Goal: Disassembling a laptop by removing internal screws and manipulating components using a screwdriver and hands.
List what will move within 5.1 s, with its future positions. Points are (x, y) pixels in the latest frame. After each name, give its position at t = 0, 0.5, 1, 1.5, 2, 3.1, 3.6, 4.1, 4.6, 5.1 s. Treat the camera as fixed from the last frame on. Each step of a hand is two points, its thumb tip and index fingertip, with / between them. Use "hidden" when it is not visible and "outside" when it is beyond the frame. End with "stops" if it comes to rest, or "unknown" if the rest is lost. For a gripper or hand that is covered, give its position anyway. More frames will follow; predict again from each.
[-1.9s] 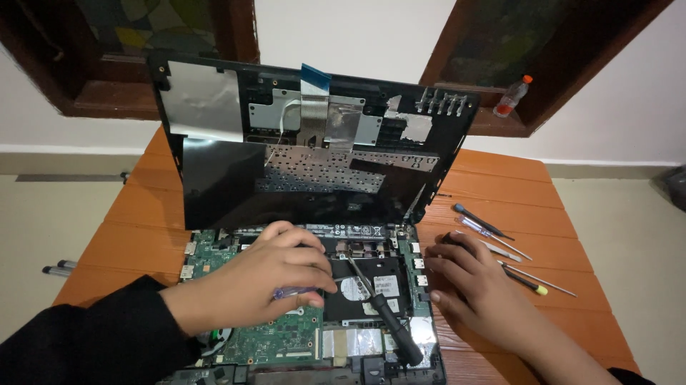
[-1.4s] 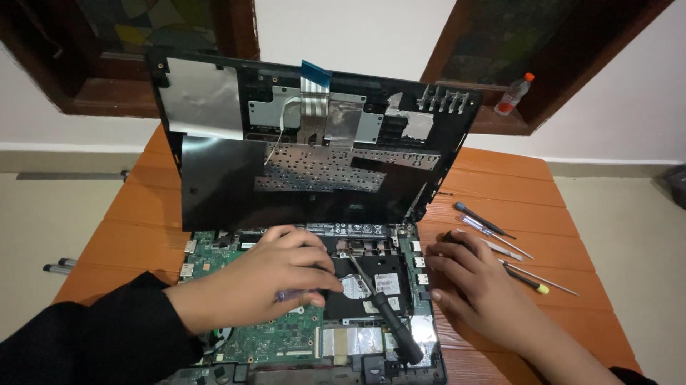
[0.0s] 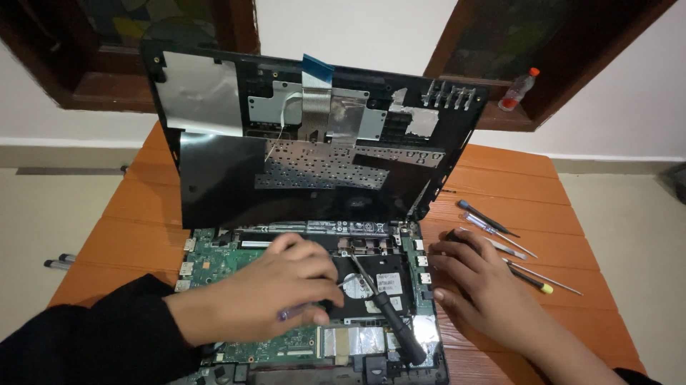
small screwdriver with clear purple handle: (300, 309) (303, 301) (311, 295) (307, 267) (363, 232) hidden hidden hidden hidden (344, 294)
large black-handled screwdriver: (390, 313) (390, 313) (389, 307) (437, 316) (431, 250) (425, 247) (451, 283) (411, 321) stops
left hand: (331, 321)/(340, 307) (328, 313)/(310, 320) (323, 328)/(333, 305) (321, 278)/(334, 260) (380, 252)/(372, 248) (360, 236)/(333, 268) (350, 226)/(323, 257) (352, 231)/(325, 263) (355, 249)/(319, 272) (355, 261)/(319, 291)
right hand: (433, 292)/(428, 260) (434, 288)/(429, 259) (400, 370)/(394, 332) (454, 336)/(450, 309) (449, 252)/(440, 229) (405, 245)/(409, 258) (415, 276)/(405, 282) (377, 324)/(377, 326) (385, 323)/(383, 326) (383, 317)/(384, 323)

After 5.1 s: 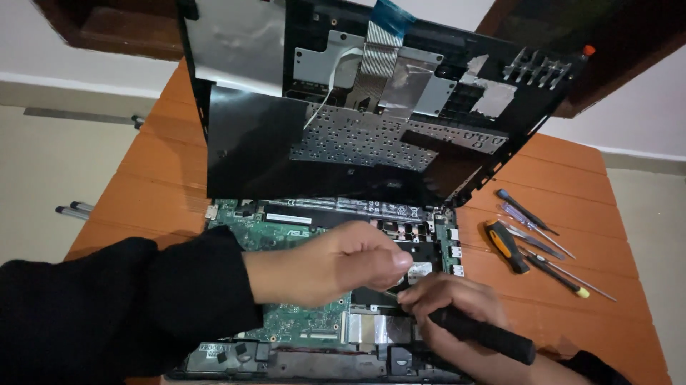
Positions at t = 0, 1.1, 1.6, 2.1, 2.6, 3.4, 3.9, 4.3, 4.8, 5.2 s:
large black-handled screwdriver: (461, 326) (460, 333) (461, 333) (465, 309) (474, 309) (474, 314) (479, 315) (463, 317) (442, 315) (462, 317)
left hand: (405, 257)/(358, 283) (409, 264)/(360, 284) (404, 241)/(370, 272) (405, 224)/(359, 254) stops
right hand: (420, 314)/(418, 319) (421, 319)/(417, 322) (426, 325)/(415, 324) (422, 305)/(423, 310) (436, 300)/(432, 306) (432, 307)/(432, 320) (432, 306)/(438, 317) (418, 312)/(418, 309) (403, 316)/(399, 311) (417, 308)/(420, 314)

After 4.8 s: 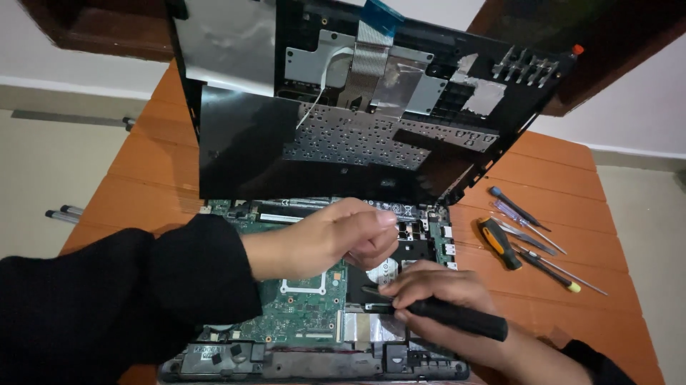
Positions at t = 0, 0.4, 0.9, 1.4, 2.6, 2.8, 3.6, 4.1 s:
large black-handled screwdriver: (435, 310) (455, 312) (459, 325) (458, 327) (478, 320) (469, 321) (476, 325) (479, 306)
left hand: (394, 218)/(353, 247) (393, 217)/(352, 247) (394, 218)/(353, 247) (393, 221)/(354, 251) (401, 239)/(360, 270) (396, 230)/(353, 257) (396, 242)/(354, 272) (405, 284)/(352, 301)
right hand: (397, 312)/(393, 308) (411, 304)/(413, 310) (417, 308)/(418, 316) (421, 313)/(417, 318) (434, 309)/(429, 318) (423, 309)/(426, 322) (434, 317)/(431, 315) (437, 291)/(431, 304)

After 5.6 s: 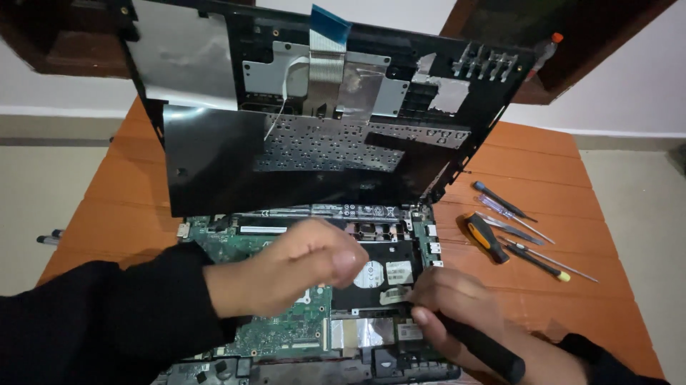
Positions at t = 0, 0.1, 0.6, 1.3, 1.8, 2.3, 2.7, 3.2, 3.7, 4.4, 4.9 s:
small screwdriver with clear purple handle: hidden hidden hidden hidden (378, 311) (382, 310) (385, 310) hidden hidden (293, 341) (287, 337)
large black-handled screwdriver: (459, 333) (464, 341) (452, 346) (436, 355) (445, 351) (443, 344) (435, 333) (424, 337) (448, 313) (376, 292) (367, 288)
left hand: (355, 251)/(322, 285) (367, 266)/(323, 290) (367, 261)/(324, 287) (369, 257)/(326, 281) (377, 306)/(325, 320) (383, 342)/(328, 344) (383, 304)/(334, 313) (373, 305)/(329, 311) (299, 277)/(292, 319) outside/(317, 321) (276, 278)/(271, 263)
right hand: (417, 309)/(408, 310) (423, 318)/(414, 314) (415, 329)/(410, 320) (398, 358)/(392, 345) (403, 328)/(405, 322) (406, 323)/(409, 313) (397, 314)/(399, 304) (410, 322)/(393, 306) (460, 307)/(434, 288) (399, 280)/(374, 264) (397, 286)/(371, 269)

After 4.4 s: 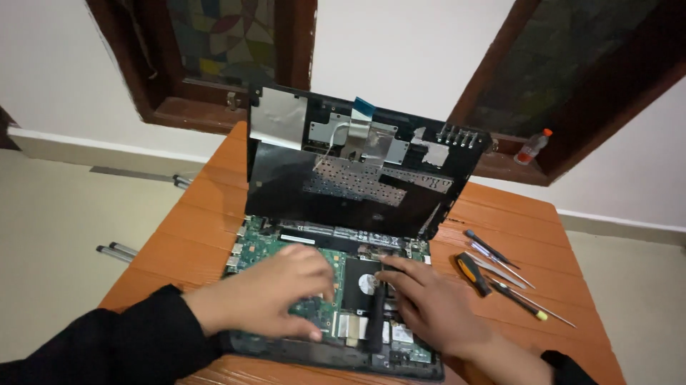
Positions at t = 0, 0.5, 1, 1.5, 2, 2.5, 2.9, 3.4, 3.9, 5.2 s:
left hand: (323, 344)/(330, 305) (307, 260)/(302, 258) (307, 257)/(289, 266) (311, 282)/(288, 295) (312, 282)/(296, 291) (315, 282)/(293, 295) (318, 281)/(285, 295) (318, 292)/(289, 301) (242, 177)/(228, 157) (344, 81)/(365, 99)
right hand: (396, 292)/(378, 277) (394, 293)/(375, 277) (392, 291)/(375, 277) (391, 289)/(374, 277) (393, 291)/(373, 272) (387, 290)/(371, 273) (389, 292)/(371, 274) (382, 299)/(372, 275) (383, 297)/(369, 272) (388, 289)/(372, 273)

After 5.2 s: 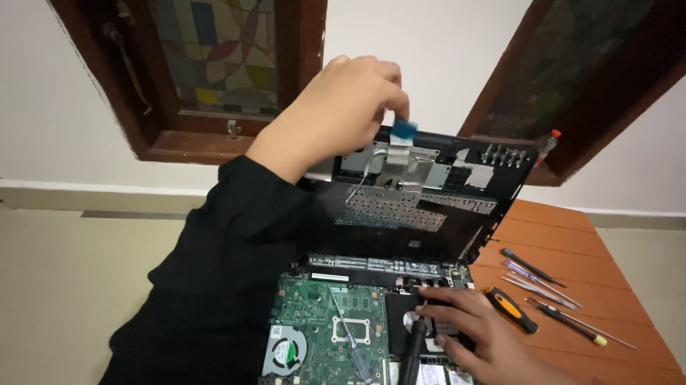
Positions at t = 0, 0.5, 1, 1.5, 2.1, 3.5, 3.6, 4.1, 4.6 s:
left hand: (374, 107)/(398, 125) (393, 127)/(407, 134) (403, 130)/(406, 130) (413, 114)/(408, 118) (394, 115)/(404, 119) (388, 116)/(406, 122) (389, 112)/(406, 119) (401, 132)/(423, 139) (390, 132)/(414, 147)

